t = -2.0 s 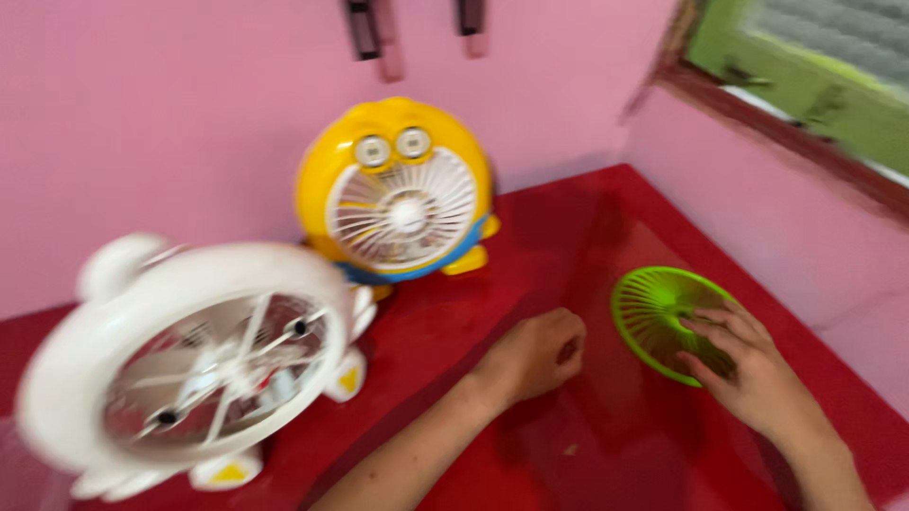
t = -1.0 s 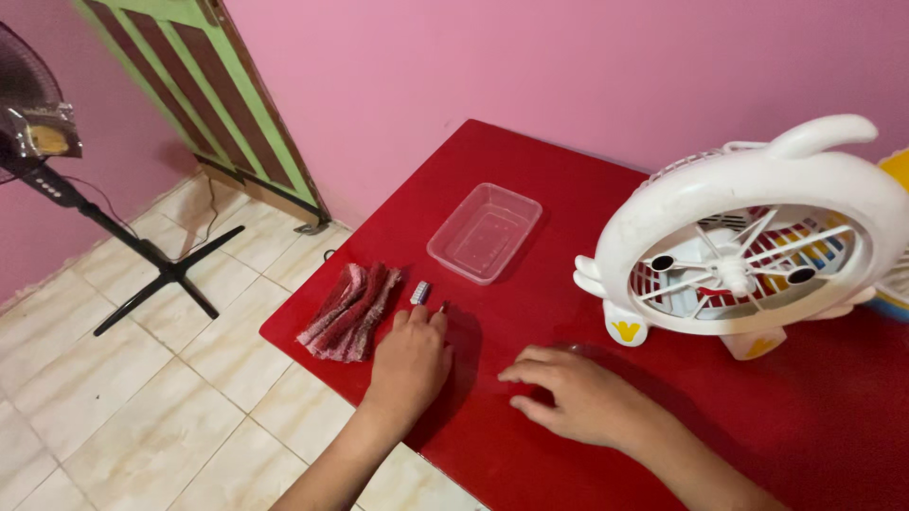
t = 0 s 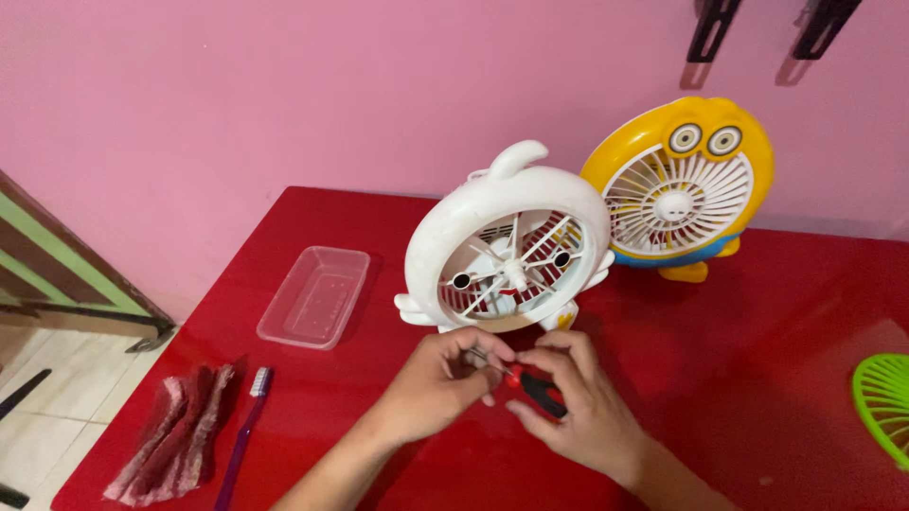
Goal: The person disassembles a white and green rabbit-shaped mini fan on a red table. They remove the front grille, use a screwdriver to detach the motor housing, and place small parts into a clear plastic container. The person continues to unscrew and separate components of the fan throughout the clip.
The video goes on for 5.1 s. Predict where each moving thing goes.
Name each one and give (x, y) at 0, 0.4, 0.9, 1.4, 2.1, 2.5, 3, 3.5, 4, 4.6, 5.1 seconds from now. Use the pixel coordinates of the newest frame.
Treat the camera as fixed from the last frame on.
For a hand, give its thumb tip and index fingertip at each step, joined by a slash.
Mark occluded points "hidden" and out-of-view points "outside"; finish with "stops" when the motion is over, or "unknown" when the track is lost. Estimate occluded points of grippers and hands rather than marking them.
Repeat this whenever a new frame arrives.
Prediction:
red and black screwdriver: (517, 375) (620, 322) (600, 315) (596, 319) (586, 318) (572, 324) (562, 323) (572, 311) (580, 309) stops
left hand: (494, 376)/(509, 361) (490, 290)/(494, 249) (515, 315)/(521, 283) (513, 308)/(525, 283) (513, 308)/(523, 284) (514, 308)/(519, 288) (525, 315)/(522, 284) (515, 311)/(524, 271) (527, 298)/(516, 287) stops
right hand: (519, 405)/(531, 356) (605, 344)/(609, 313) (583, 342)/(576, 315) (585, 339)/(582, 310) (573, 358)/(574, 324) (558, 380)/(552, 343) (569, 401)/(554, 391) (587, 381)/(584, 381) (559, 384)/(580, 335) (579, 366)/(582, 347) (588, 377)/(568, 364)

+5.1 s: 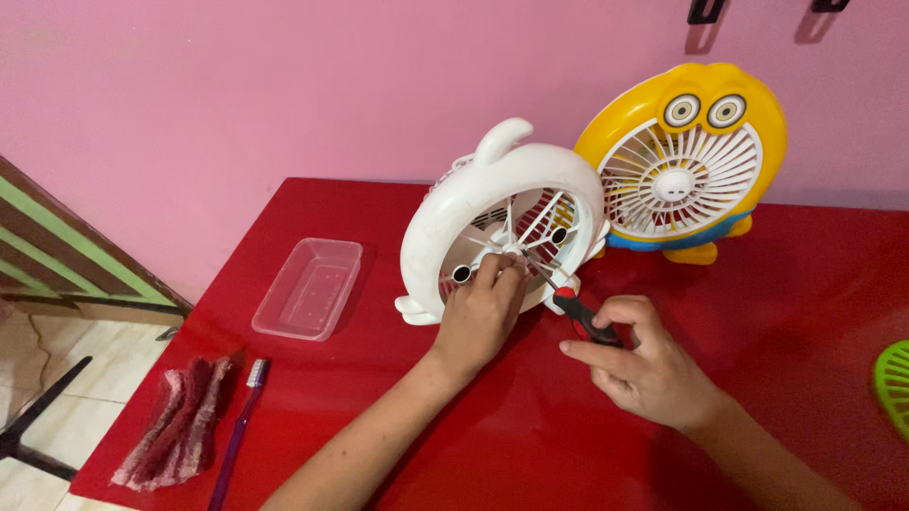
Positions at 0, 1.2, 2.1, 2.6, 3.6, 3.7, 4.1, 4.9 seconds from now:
right hand: (594, 361)/(570, 348) (574, 366)/(557, 352) (598, 365)/(585, 325) (589, 354)/(587, 326) (593, 364)/(585, 338) (594, 362)/(585, 336) (588, 377)/(583, 369) (591, 344)/(582, 300)

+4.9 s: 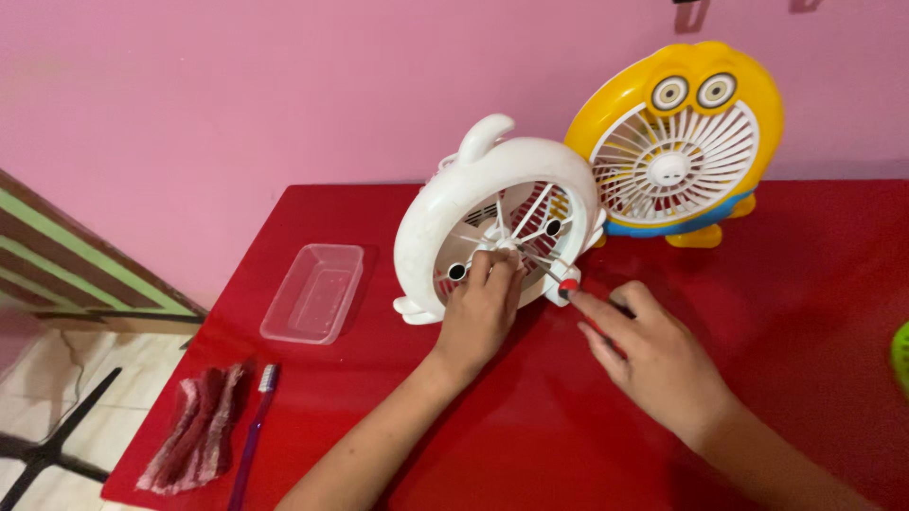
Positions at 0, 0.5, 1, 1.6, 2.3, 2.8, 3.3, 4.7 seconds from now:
red and black screwdriver: (570, 290) (565, 288) (564, 289) (564, 285) (568, 292) (575, 288) (577, 293) (550, 294)
left hand: (522, 275)/(515, 260) (524, 275)/(515, 263) (524, 275)/(515, 258) (520, 299)/(509, 255) (521, 300)/(511, 252) (526, 301)/(515, 254) (521, 303)/(515, 254) (514, 309)/(515, 286)
right hand: (587, 336)/(575, 292) (585, 335)/(597, 294) (573, 341)/(575, 293) (579, 339)/(577, 281) (576, 340)/(582, 274) (592, 331)/(590, 276) (598, 339)/(591, 282) (562, 329)/(570, 288)

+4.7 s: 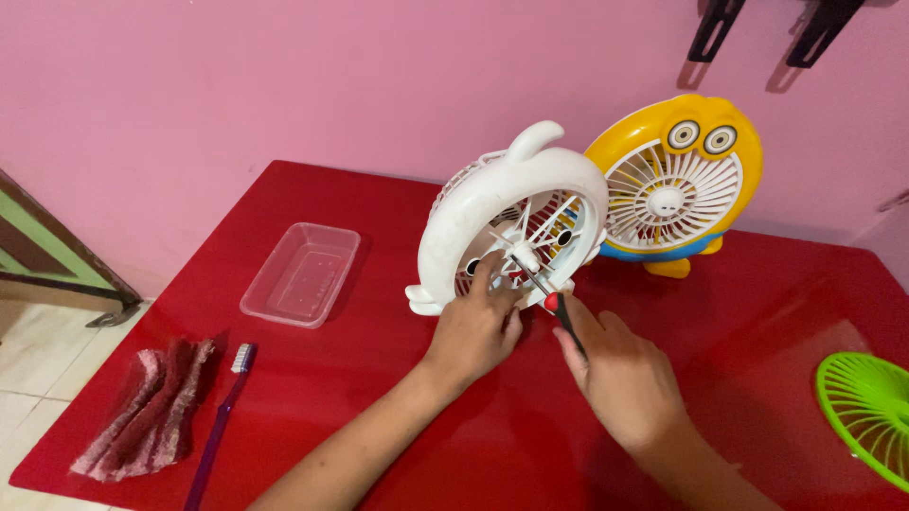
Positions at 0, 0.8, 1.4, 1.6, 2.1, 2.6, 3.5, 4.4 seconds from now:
left hand: (512, 314)/(516, 291) (513, 319)/(515, 304) (514, 324)/(515, 306) (514, 325)/(517, 307) (513, 325)/(511, 309) (509, 327)/(502, 316) (511, 328)/(506, 320) (512, 329)/(509, 312)
right hand: (561, 337)/(573, 298) (560, 337)/(575, 294) (554, 344)/(565, 293) (564, 344)/(564, 310) (567, 364)/(561, 356) (591, 343)/(575, 341) (578, 343)/(586, 311) (568, 362)/(557, 336)

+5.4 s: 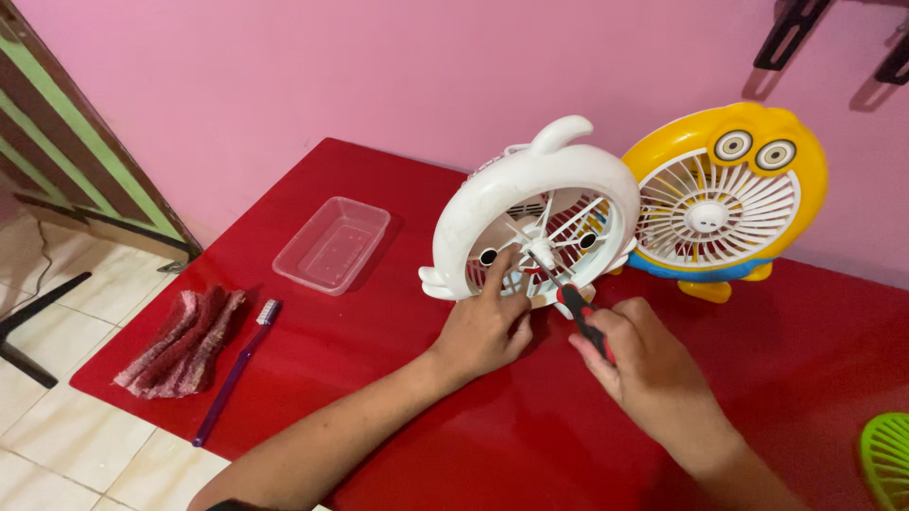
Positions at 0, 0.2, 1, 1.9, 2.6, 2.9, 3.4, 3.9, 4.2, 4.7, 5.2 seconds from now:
red and black screwdriver: (567, 294) (566, 296) (573, 299) (573, 300) (580, 303) (582, 300) (604, 307) (530, 313) (445, 276) (439, 256) (442, 255)
left hand: (523, 320)/(520, 313) (522, 321)/(519, 314) (524, 321)/(522, 312) (526, 322)/(527, 309) (528, 323)/(532, 303) (527, 322)/(530, 301) (525, 318)/(528, 286) (531, 302)/(547, 312) (471, 259)/(461, 246) (474, 243)/(453, 199) (478, 243)/(455, 197)
right hand: (576, 344)/(596, 310) (586, 360)/(572, 322) (583, 347)/(595, 294) (591, 355)/(578, 307) (583, 352)/(607, 292) (602, 350)/(594, 299) (622, 349)/(630, 315) (560, 362)/(569, 341) (545, 291)/(565, 260) (548, 274)/(560, 265) (549, 274)/(560, 262)

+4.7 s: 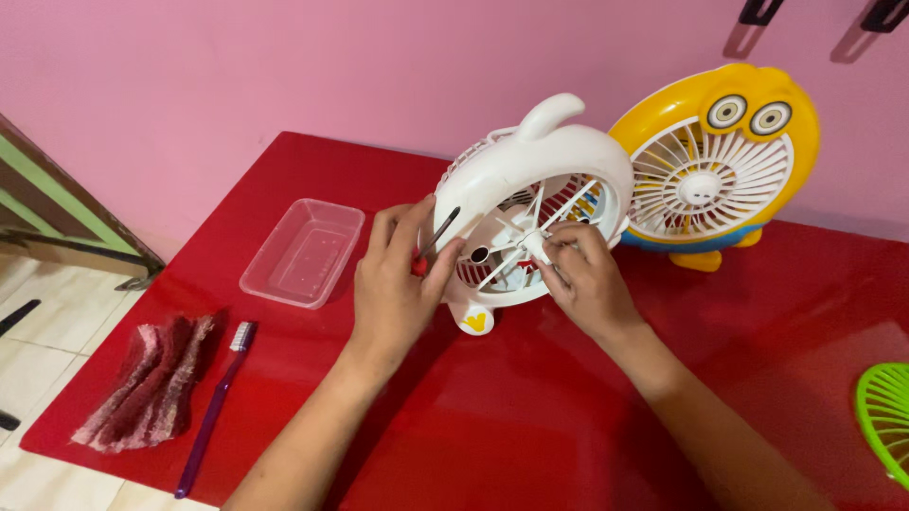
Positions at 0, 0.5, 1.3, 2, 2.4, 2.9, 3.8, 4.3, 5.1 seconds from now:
red and black screwdriver: (422, 263) (425, 261) (499, 331) (527, 366) (528, 364) (531, 369) (310, 364) (224, 318) (231, 316)
small white plastic hub piece: (537, 246) (537, 243) (615, 327) (594, 376) (592, 376) (594, 384) (371, 359) (260, 287) (255, 280)
left hand: (459, 244)/(431, 198) (463, 243)/(433, 195) (537, 323)/(539, 302) (574, 380)/(577, 361) (573, 379)/(573, 353) (578, 384)/(577, 373) (356, 352)/(367, 353) (253, 285)/(259, 280) (253, 288)/(255, 282)
right hand: (536, 265)/(549, 255) (538, 264)/(548, 251) (612, 336)/(627, 323) (588, 385)/(598, 374) (603, 380)/(597, 362) (590, 371)/(585, 374) (392, 338)/(394, 349) (301, 286)/(303, 278) (280, 288)/(284, 295)

